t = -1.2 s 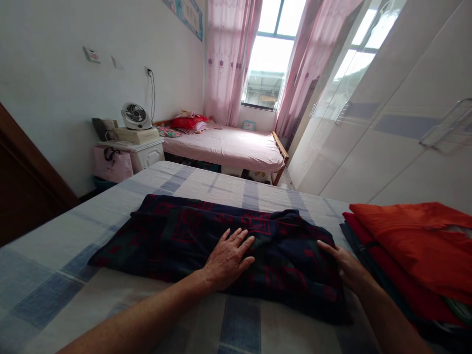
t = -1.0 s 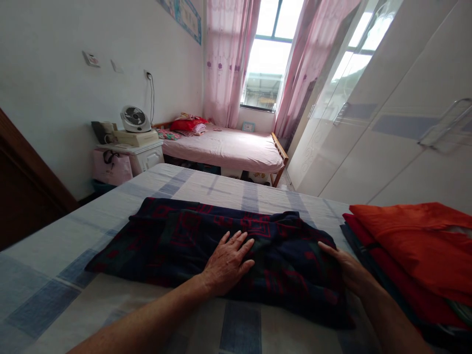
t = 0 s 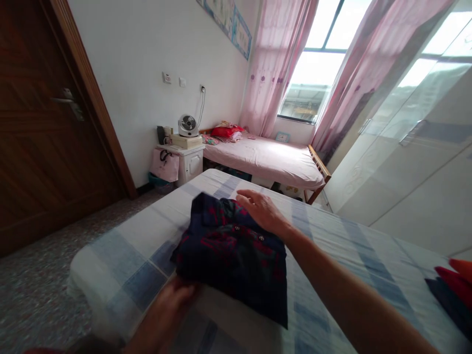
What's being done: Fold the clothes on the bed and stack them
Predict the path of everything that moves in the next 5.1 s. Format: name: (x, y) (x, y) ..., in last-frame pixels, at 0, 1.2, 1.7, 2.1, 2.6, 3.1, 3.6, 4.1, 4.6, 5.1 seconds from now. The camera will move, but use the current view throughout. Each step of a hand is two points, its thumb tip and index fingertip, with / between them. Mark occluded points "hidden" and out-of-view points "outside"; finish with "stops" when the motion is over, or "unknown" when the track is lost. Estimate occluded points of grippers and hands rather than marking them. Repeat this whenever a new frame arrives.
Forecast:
navy and red patterned shirt: (232, 251) (275, 278) (271, 279) (270, 281) (278, 275) (282, 278) (280, 272) (281, 274) (278, 270) (273, 269)
left hand: (200, 280)/(201, 265) (236, 222)/(235, 217) (251, 222)/(250, 221) (249, 218)/(249, 212) (283, 310)/(295, 278) (283, 308)/(294, 275) (281, 309)/(292, 274) (280, 304)/(291, 271) (277, 299)/(293, 272) (281, 301)/(289, 270)
right hand: (240, 198)/(239, 196) (338, 311)/(323, 300) (315, 249)/(314, 249) (325, 246)/(318, 239) (291, 229)/(285, 229) (280, 224)/(283, 232) (278, 194)/(277, 198) (298, 226)/(291, 222) (293, 216)/(288, 215) (292, 259)/(289, 241)

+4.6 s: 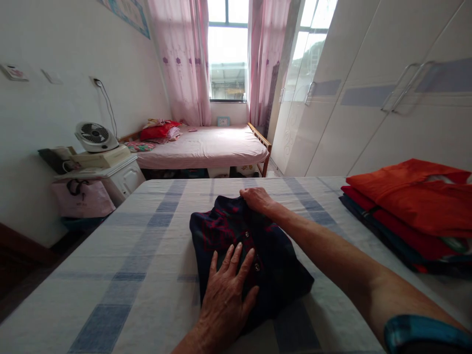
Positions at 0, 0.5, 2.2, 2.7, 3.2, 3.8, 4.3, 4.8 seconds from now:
navy and red patterned shirt: (249, 251) (244, 254) hidden (443, 134) (449, 201) stops
left hand: (250, 283)/(255, 251) (253, 284)/(252, 251) (195, 240)/(195, 236) unknown
right hand: (244, 196)/(241, 197) (253, 238)/(246, 223) unknown

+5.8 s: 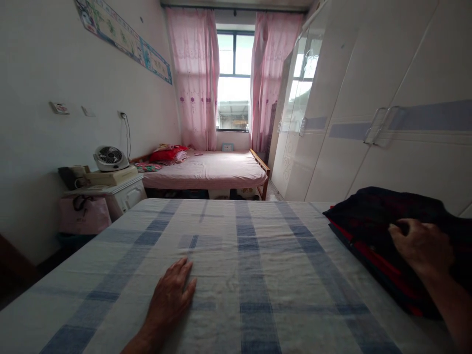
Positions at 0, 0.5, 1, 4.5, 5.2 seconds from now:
navy and red patterned shirt: (402, 221) (395, 220) (271, 266) (132, 299) (132, 299)
orange garment: (409, 232) (409, 232) (409, 232) (283, 228) (215, 255)
left hand: (191, 277)/(191, 263) (192, 277)/(193, 263) (202, 284)/(205, 264) (194, 273)/(199, 264) (200, 266)/(205, 244)
right hand: (389, 223)/(397, 222) (394, 224)/(397, 224) (233, 262)/(232, 263) (263, 209)/(264, 215) (276, 245)/(267, 248)

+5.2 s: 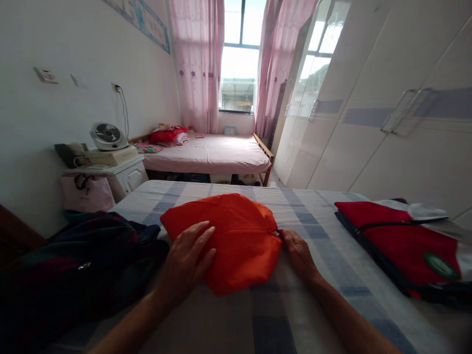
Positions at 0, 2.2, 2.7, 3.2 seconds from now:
orange garment: (229, 239) (99, 255) stops
right hand: (285, 232)/(275, 234) (412, 222)/(441, 221) (436, 234)/(435, 237) unknown

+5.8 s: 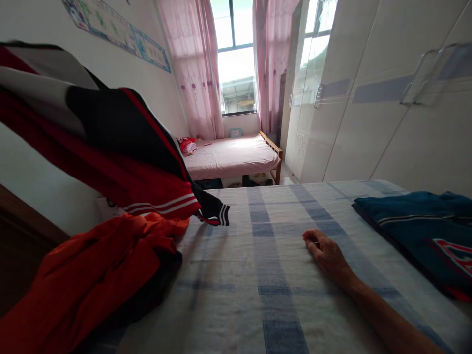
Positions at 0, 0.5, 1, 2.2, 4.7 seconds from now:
teal jacket with white stripes: (424, 231) (424, 231) (448, 237) (233, 218) (168, 210)
black jacket with red trim: hidden hidden hidden outside (464, 244)
right hand: (308, 240)/(304, 239) (310, 241)/(304, 240) (444, 222)/(463, 218) (300, 168)/(304, 167) (397, 219)/(397, 212)

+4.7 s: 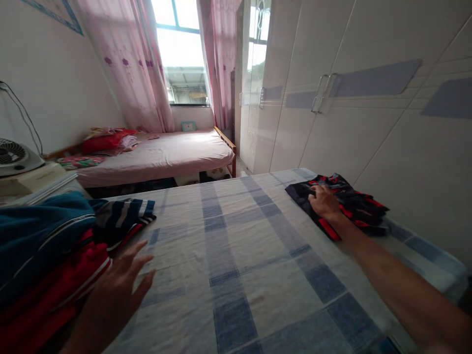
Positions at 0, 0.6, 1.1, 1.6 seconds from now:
black jacket with red trim: (341, 205) (331, 203) (324, 202) (258, 175)
left hand: (150, 274)/(152, 260) (160, 280)/(164, 268) (161, 280)/(164, 267) (147, 277)/(147, 257)
right hand: (310, 195)/(310, 190) (346, 202)/(345, 203) (314, 174)/(314, 183) (330, 65)/(311, 80)

